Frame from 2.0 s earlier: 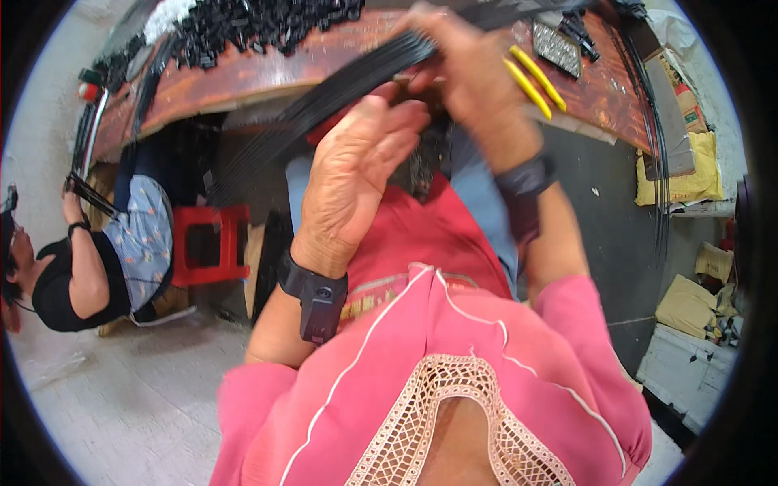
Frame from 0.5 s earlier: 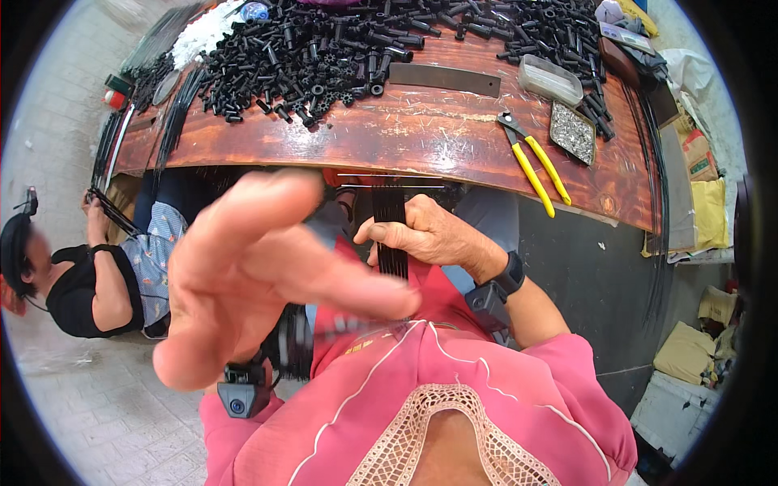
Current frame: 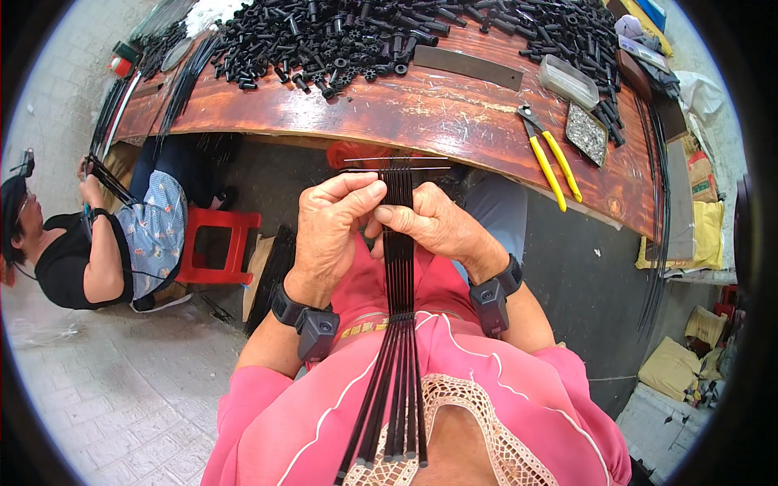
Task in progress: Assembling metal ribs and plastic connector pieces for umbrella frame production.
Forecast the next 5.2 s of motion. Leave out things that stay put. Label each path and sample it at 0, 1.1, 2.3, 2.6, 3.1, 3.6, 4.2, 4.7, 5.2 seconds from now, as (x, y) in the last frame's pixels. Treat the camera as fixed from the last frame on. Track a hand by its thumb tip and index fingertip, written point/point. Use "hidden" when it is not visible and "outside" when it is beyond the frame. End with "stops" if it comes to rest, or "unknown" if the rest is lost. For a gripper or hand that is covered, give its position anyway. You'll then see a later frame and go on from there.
bundle of black metal umbrella ribs: (400, 286) (403, 262) (413, 241) (409, 244) (411, 246) (410, 252) (411, 263) (412, 274) (412, 272)
short black plastic connector: hidden hidden hidden hidden hidden hidden (297, 107) (363, 143) (367, 146)
long black plastic runner sleeve: hidden hidden hidden hidden hidden (248, 73) (264, 104) (329, 153) (331, 152)
left hand: (377, 186)/(382, 178) (370, 189)/(378, 168) (260, 63)/(263, 58) (292, 27)/(291, 26) (303, 27)/(300, 24) (267, 79)/(263, 79) (294, 95)/(295, 92) (353, 144)/(360, 123) (359, 147)/(364, 122)
right hand: (378, 212)/(377, 234) (383, 203)/(376, 224) (401, 190)/(392, 217) (399, 192)/(389, 220) (400, 196)/(392, 222) (398, 199)/(391, 227) (390, 204)/(385, 231) stops

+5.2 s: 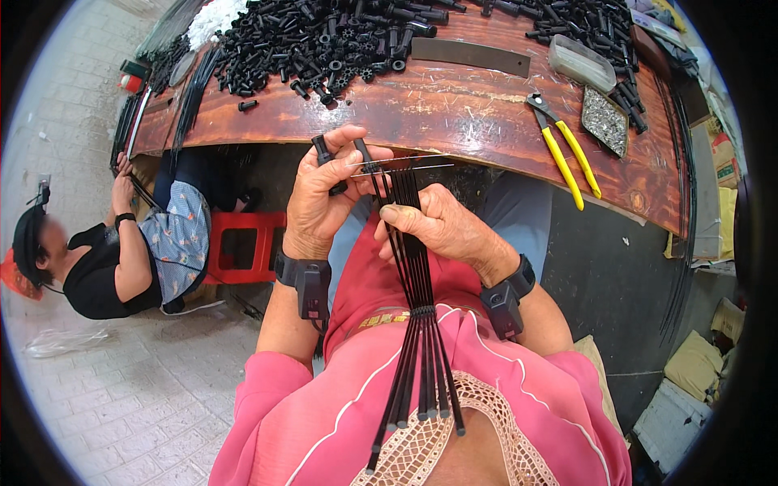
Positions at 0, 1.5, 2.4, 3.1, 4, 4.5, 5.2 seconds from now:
bundle of black metal umbrella ribs: (416, 279) (417, 269) (413, 255) (423, 261) (423, 257) (415, 248) (413, 253)
short black plastic connector: (363, 152) (378, 146) (369, 140) (381, 149) (384, 152) (385, 146) (396, 148)
long black plastic runner sleeve: (327, 162) (338, 161) (330, 161) (346, 180) (356, 180) stops
left hand: (355, 155)/(359, 127) (363, 157)/(367, 130) (368, 147)/(366, 139) (369, 161)/(373, 146) (359, 162)/(373, 138) (369, 155)/(371, 124) (375, 154)/(369, 123)
right hand: (386, 211)/(387, 240) (390, 204)/(388, 230) (393, 178)/(400, 193) (397, 182)/(401, 200) (400, 187)/(415, 200) (404, 172)/(410, 188) (407, 175)/(390, 141)

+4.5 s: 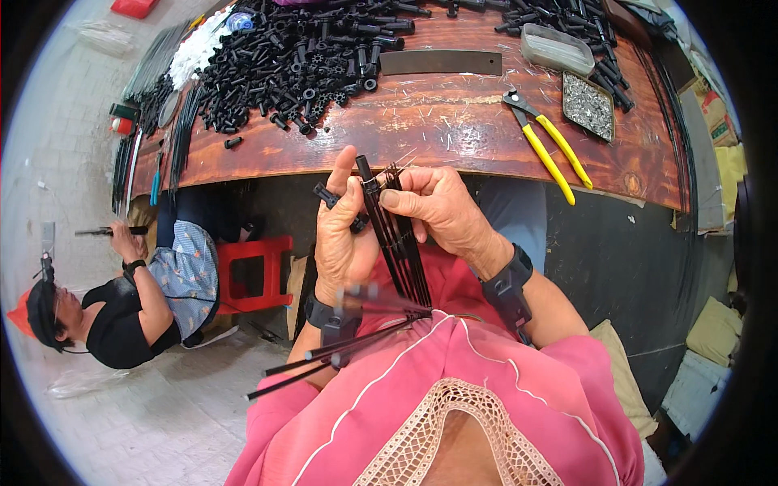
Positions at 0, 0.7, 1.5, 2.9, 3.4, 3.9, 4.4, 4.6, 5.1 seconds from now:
short black plastic connector: (365, 170) (377, 170) (390, 165) (392, 171) (384, 162) stops
long black plastic runner sleeve: (338, 205) (343, 204) (352, 205) (373, 135) stops
left hand: (349, 182)/(349, 149) (355, 180)/(347, 148) (377, 193)/(372, 154) (373, 127)/(386, 114) (371, 137)/(383, 117) (361, 145)/(382, 115) (359, 145)/(385, 110) (374, 153)/(387, 112) (372, 149)/(384, 110)
right hand: (385, 195)/(394, 209) (388, 198)/(369, 164) (401, 192)/(383, 177) (401, 193)/(388, 193) (397, 185)/(388, 184) stops

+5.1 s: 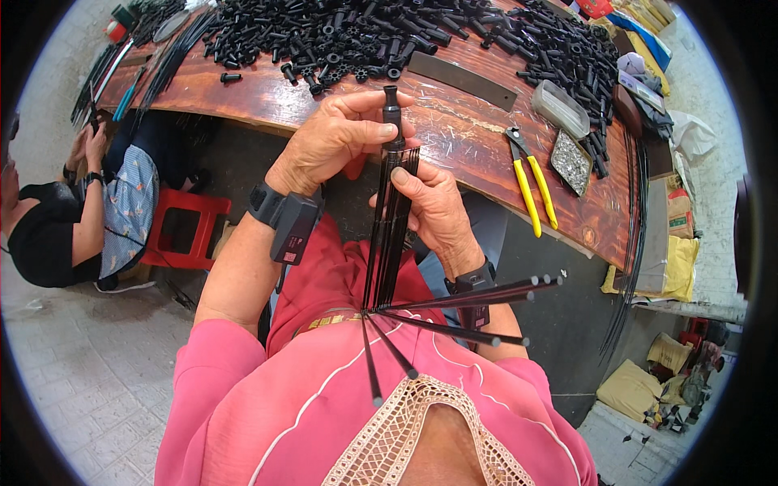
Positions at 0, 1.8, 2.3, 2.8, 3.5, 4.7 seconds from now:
bundle of black metal umbrella ribs: (385, 253) (387, 262) (392, 233) (403, 263) (353, 236) (345, 226)
short black plastic connector: (394, 147) (379, 165) hidden hidden hidden hidden
long black plastic runner sleeve: (391, 115) (379, 131) (383, 124) (396, 127) (342, 117) (331, 100)
left hand: (394, 128)/(410, 100) (366, 185)/(387, 117) (371, 162)/(384, 95) (420, 291)/(442, 212) (357, 138)/(352, 133) (325, 131)/(327, 122)
right hand: (398, 171)/(385, 169) (386, 184)/(374, 180) (383, 170)/(371, 172) (395, 164)/(384, 152) (344, 155)/(338, 135) (332, 169)/(340, 184)

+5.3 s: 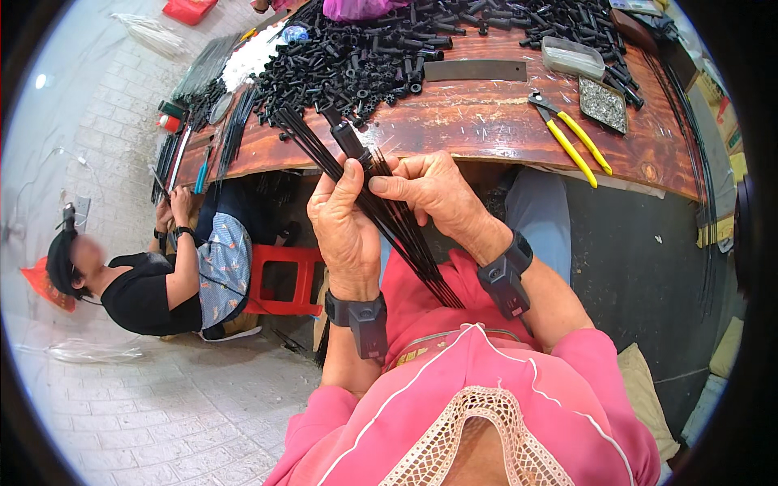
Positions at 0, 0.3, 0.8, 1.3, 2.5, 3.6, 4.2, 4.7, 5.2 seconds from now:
bundle of black metal umbrella ribs: (394, 226) (389, 230) (391, 228) (387, 231) (374, 222) (378, 221) (374, 229) stops
long black plastic runner sleeve: (345, 135) (342, 134) (340, 136) (336, 139) (328, 147) (330, 154) stops
left hand: (344, 161)/(354, 156) (343, 156)/(354, 160) (336, 154)/(351, 156) (332, 164)/(355, 161) (313, 167)/(356, 156) (316, 182)/(371, 160) (312, 184)/(353, 150) (313, 185)/(367, 156) (318, 180)/(374, 158)
right hand: (375, 184)/(389, 200) (367, 187)/(387, 205) (370, 182)/(388, 201) (370, 183)/(373, 190) (355, 196)/(376, 205) (364, 199)/(362, 187) (359, 212)/(358, 186) (377, 213)/(379, 179) (373, 180)/(383, 197)

